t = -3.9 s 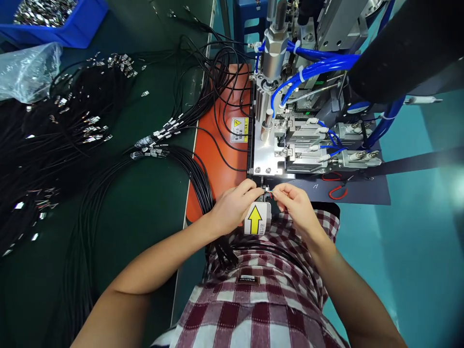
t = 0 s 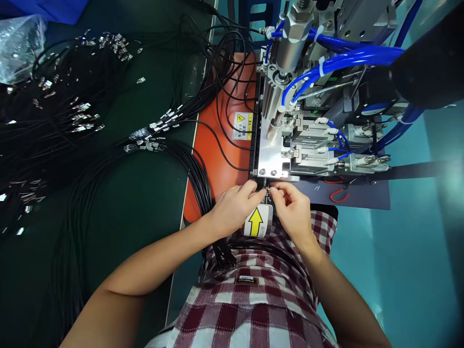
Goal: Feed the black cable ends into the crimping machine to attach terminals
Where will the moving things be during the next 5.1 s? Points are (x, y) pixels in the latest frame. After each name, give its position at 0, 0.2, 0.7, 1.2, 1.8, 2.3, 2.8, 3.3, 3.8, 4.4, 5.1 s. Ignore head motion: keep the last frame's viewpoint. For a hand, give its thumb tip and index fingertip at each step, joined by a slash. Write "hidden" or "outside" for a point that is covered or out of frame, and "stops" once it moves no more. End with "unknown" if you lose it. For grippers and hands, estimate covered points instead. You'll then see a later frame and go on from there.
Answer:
black cable: (210, 195) (210, 195) (212, 197) (218, 193) (223, 191) (222, 194) (224, 193) (211, 200) (205, 197) (207, 192) (204, 184)
left hand: (255, 197)/(261, 192) (253, 199)/(260, 193) (253, 197)/(259, 193) (257, 199)/(263, 194) (253, 196)/(261, 192) (253, 200)/(260, 193) (256, 200)/(264, 192) (251, 199)/(262, 190) (224, 212)/(234, 192) (229, 211)/(238, 191) (231, 210)/(239, 190)
right hand: (274, 190)/(272, 188) (270, 187)/(270, 191) (275, 189)/(274, 193) (276, 195)/(273, 199) (274, 192)/(274, 198) (275, 192)/(274, 197) (274, 187)/(274, 194) (275, 188)/(272, 194) (275, 188)/(273, 194) (274, 187)/(273, 193) (300, 213)/(294, 217)

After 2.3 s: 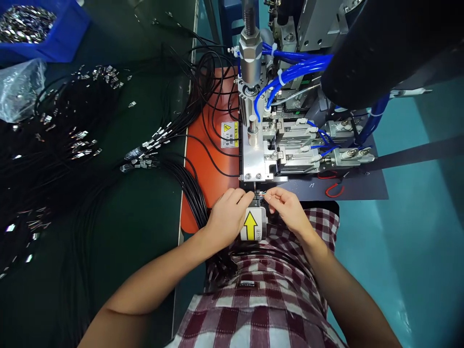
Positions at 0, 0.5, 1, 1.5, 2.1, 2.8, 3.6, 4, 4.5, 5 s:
black cable: (205, 203) (206, 202) (200, 205) (197, 201) (198, 198) (201, 171) stops
black cable: hidden hidden hidden hidden hidden hidden hidden hidden (203, 248) (206, 228)
left hand: (245, 204)/(253, 197) (249, 204)/(257, 196) (243, 204)/(253, 194) (219, 219)/(227, 199) (224, 218)/(231, 197) (226, 217)/(232, 196) (207, 239)/(217, 239) (197, 240)/(212, 233) (189, 247)/(197, 242) (226, 237)/(228, 231)
right hand: (266, 195)/(267, 199) (264, 189)/(266, 196) (265, 190)/(265, 197) (265, 190)/(265, 196) (265, 190)/(265, 196) (295, 212)/(291, 217) (276, 244)/(281, 250) (263, 262)/(268, 266) (250, 278)/(247, 276) (279, 251)/(273, 247)

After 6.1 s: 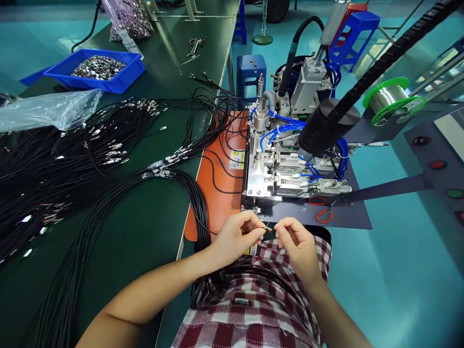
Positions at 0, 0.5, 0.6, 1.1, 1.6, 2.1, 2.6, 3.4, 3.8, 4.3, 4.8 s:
black cable: (208, 230) (206, 233) (206, 233) (203, 233) (201, 232) stops
left hand: (269, 231)/(264, 232) (266, 226)/(256, 227) (266, 226)/(261, 224) (263, 218)/(260, 224) (264, 227)/(262, 231) (264, 232)/(263, 235) (264, 228)/(260, 233) (263, 228)/(258, 233) (263, 229)/(258, 233) (262, 224)/(256, 227) (260, 221)/(254, 226)
right hand: (278, 227)/(276, 233) (266, 227)/(265, 230) (265, 227)/(265, 232) (262, 228)/(261, 233) (270, 226)/(270, 230) (267, 232)/(269, 236) (265, 233)/(267, 239) (264, 230)/(264, 231) (266, 228)/(265, 232) (268, 223)/(264, 224) (254, 230)/(255, 236)

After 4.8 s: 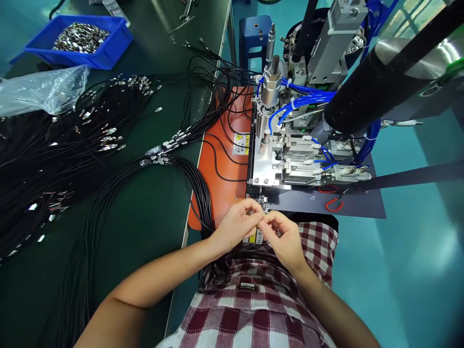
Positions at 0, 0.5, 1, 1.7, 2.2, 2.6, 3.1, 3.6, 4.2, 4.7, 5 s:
right hand: (261, 221)/(262, 227) (267, 217)/(268, 220) (266, 216)/(266, 221) (271, 218)/(269, 221) (267, 219)/(268, 223) (267, 218)/(268, 222) (267, 218)/(268, 221) (266, 218)/(268, 220) (269, 219)/(268, 223) (272, 217)/(270, 215) (268, 217)/(269, 223)

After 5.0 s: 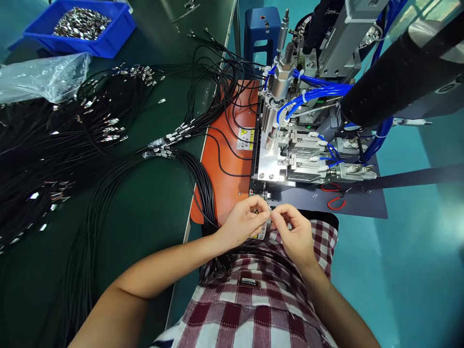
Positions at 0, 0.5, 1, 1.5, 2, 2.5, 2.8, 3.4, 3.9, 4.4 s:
black cable: (205, 217) (204, 218) (190, 197) stops
left hand: (276, 212)/(268, 214) (274, 214)/(268, 216) (254, 198)/(266, 197) (251, 199)/(265, 194) (254, 200)/(265, 194) stops
right hand: (272, 213)/(272, 219) (272, 212)/(273, 220) (273, 195)/(274, 201) (272, 194)/(273, 199) (273, 194)/(273, 198) (272, 194)/(273, 198) (273, 195)/(273, 199) (273, 195)/(273, 199) (272, 194)/(272, 200) (275, 194)/(273, 197)

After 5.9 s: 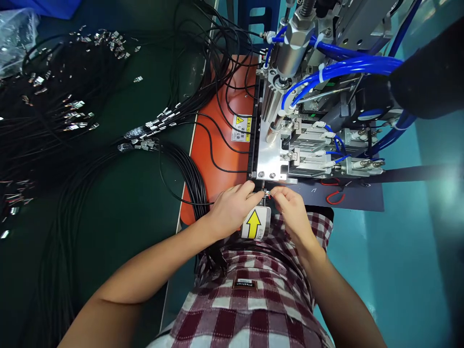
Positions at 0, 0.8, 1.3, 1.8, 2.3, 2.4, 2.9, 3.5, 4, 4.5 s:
black cable: (178, 199) (179, 199) (178, 198) (178, 197) (181, 197) (182, 199) (190, 203) (205, 193) (208, 189) (229, 193)
left hand: (253, 199)/(259, 195) (253, 199)/(261, 195) (251, 196)/(259, 194) (250, 195)/(260, 195) (253, 203)/(260, 195) (254, 203)/(263, 195) (256, 199)/(266, 193) (224, 211)/(233, 194) (223, 209)/(234, 193) (224, 182)/(233, 171)
right hand: (272, 191)/(271, 195) (273, 195)/(272, 200) (272, 191)/(270, 199) (273, 190)/(271, 199) (272, 190)/(271, 198) (273, 189)/(271, 198) (273, 189)/(271, 198) (273, 188)/(272, 198) (283, 193)/(275, 199) (289, 217)/(285, 221)

